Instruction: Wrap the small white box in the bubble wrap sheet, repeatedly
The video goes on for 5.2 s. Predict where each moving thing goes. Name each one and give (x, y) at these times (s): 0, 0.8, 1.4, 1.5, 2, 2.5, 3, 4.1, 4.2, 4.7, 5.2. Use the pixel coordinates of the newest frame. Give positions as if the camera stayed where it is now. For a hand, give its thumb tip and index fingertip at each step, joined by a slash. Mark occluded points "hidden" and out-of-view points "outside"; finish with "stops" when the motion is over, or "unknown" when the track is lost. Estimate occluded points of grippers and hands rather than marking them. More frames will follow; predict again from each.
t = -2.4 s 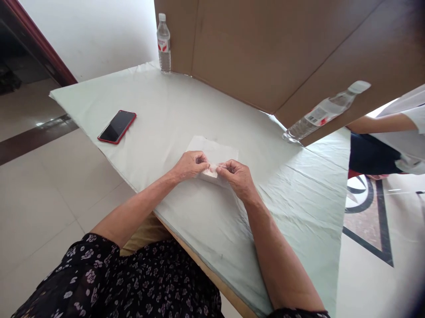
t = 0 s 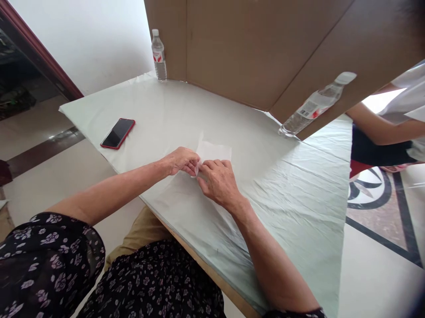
bubble wrap sheet: (212, 156) (215, 162) (210, 156) (207, 154) (207, 156) (208, 158) (207, 155) (205, 175) (203, 177) (203, 168) (203, 168)
left hand: (198, 164)/(199, 163) (202, 169)/(206, 170) (204, 170)/(207, 170) (204, 170)/(207, 168) (205, 171)/(211, 155) (204, 172)/(211, 165) (205, 171)/(212, 167) (203, 172)/(203, 167) (199, 174)/(202, 169) (201, 167)/(202, 166) (202, 169)/(207, 162)
right hand: (200, 177)/(199, 173) (219, 171)/(231, 162) unknown

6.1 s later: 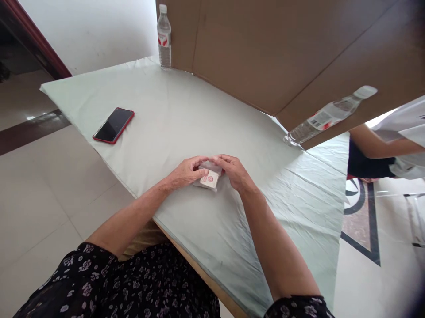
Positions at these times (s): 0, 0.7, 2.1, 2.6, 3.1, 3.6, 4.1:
small white box with red logo: (209, 179) (208, 170) stops
bubble wrap sheet: (209, 178) (208, 169) stops
left hand: (207, 171)/(210, 160) (205, 162)/(207, 154) (199, 179)/(207, 151) (197, 176)/(203, 145) (200, 179)/(207, 151) (199, 175)/(205, 148) (200, 175)/(206, 149)
right hand: (213, 158)/(211, 164) (214, 156)/(213, 160) (207, 179)/(213, 156) (209, 180)/(222, 152) (208, 179)/(215, 157) (209, 178)/(215, 158) (212, 178)/(218, 158)

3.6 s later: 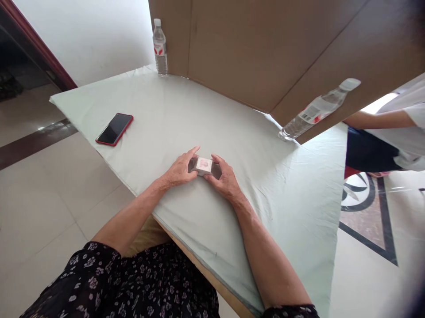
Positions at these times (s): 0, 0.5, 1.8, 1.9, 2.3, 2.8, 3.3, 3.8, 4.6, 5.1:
small white box with red logo: (204, 166) (204, 166) (208, 170) (208, 170) (210, 170) (207, 176) stops
bubble wrap sheet: (204, 166) (204, 166) (210, 166) (210, 164) (212, 161) (211, 164) (212, 164) (216, 165) stops
left hand: (195, 173)/(199, 147) (196, 173)/(200, 148) (199, 177)/(209, 150) (199, 177)/(209, 149) (204, 178)/(208, 153) (203, 175)/(210, 163) (209, 179)/(208, 165) (202, 171)/(202, 168) (185, 163)/(187, 161) (202, 169)/(208, 158)
right hand: (205, 175)/(210, 156) (206, 174)/(212, 155) (218, 147)/(215, 149) (219, 143)/(216, 145) (223, 126)/(219, 129) (225, 156)/(225, 158) (214, 164)/(209, 159) (224, 163)/(223, 172) (235, 176)/(228, 176) (226, 170)/(219, 171)

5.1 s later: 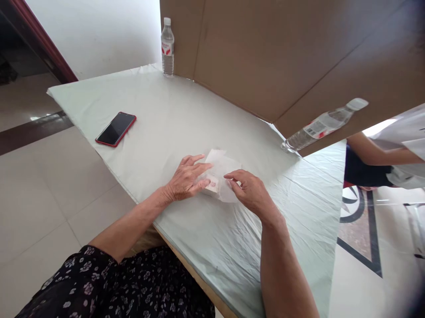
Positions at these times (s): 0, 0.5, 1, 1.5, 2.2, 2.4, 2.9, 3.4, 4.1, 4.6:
small white box with red logo: (211, 185) (211, 185) (215, 184) (266, 196) (265, 197) (265, 197) (265, 197) (265, 197) (227, 182) (209, 183)
bubble wrap sheet: (218, 175) (214, 180) (210, 185) stops
left hand: (206, 178)/(212, 166) (196, 163)/(193, 172) (188, 182)/(198, 172) (189, 181)/(199, 171) (189, 180)/(200, 167) (189, 179)/(199, 166) (197, 189)/(205, 172) (192, 202)/(198, 173) stops
right hand: (231, 180)/(223, 179) (216, 221)/(200, 228) (217, 188)/(217, 173) (258, 192)/(267, 179) (211, 211)/(216, 185) (211, 213)/(216, 186) (210, 213)/(217, 186) (226, 208)/(228, 188) (224, 188)/(228, 171) (210, 190)/(211, 173)

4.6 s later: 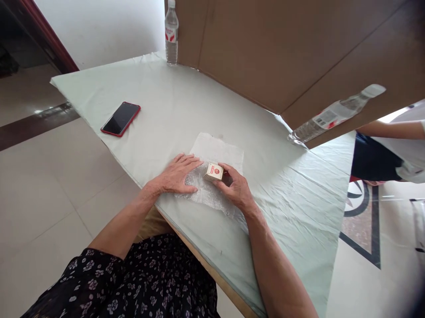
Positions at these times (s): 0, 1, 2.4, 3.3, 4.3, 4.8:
bubble wrap sheet: (216, 172) (216, 172) (216, 172) (216, 172) (219, 160) (218, 161)
left hand: (195, 190)/(203, 163) (195, 190)/(204, 164) (187, 185)/(202, 165) (192, 196)/(198, 196) (213, 172)/(211, 171) (217, 169)/(214, 172)
right hand: (215, 181)/(216, 164) (216, 181)/(217, 164) (218, 179)/(222, 163) (216, 181)/(218, 164) (228, 174)/(231, 179) (227, 173)/(230, 177)

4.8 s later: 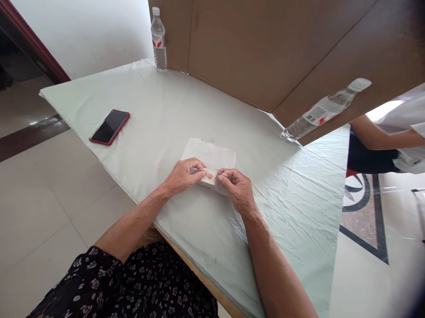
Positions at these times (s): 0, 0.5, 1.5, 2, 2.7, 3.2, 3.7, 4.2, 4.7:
bubble wrap sheet: (209, 163) (208, 165) (210, 163) (209, 163) (207, 163) (213, 162) (218, 162) (220, 170) (222, 168)
left hand: (207, 173)/(204, 175) (204, 173)/(203, 176) (197, 173)/(200, 157) (183, 168)/(188, 161) (187, 173)/(180, 172) (196, 171)/(191, 169) (205, 173)/(204, 173) (206, 178)/(205, 180) (204, 180)/(206, 180)
right hand: (218, 176)/(221, 179) (218, 175)/(221, 179) (208, 185)/(201, 181) (205, 185)/(200, 178) (202, 183)/(198, 178) (201, 183)/(198, 177) (205, 186)/(204, 167) (236, 181)/(235, 175) (221, 178)/(238, 166)

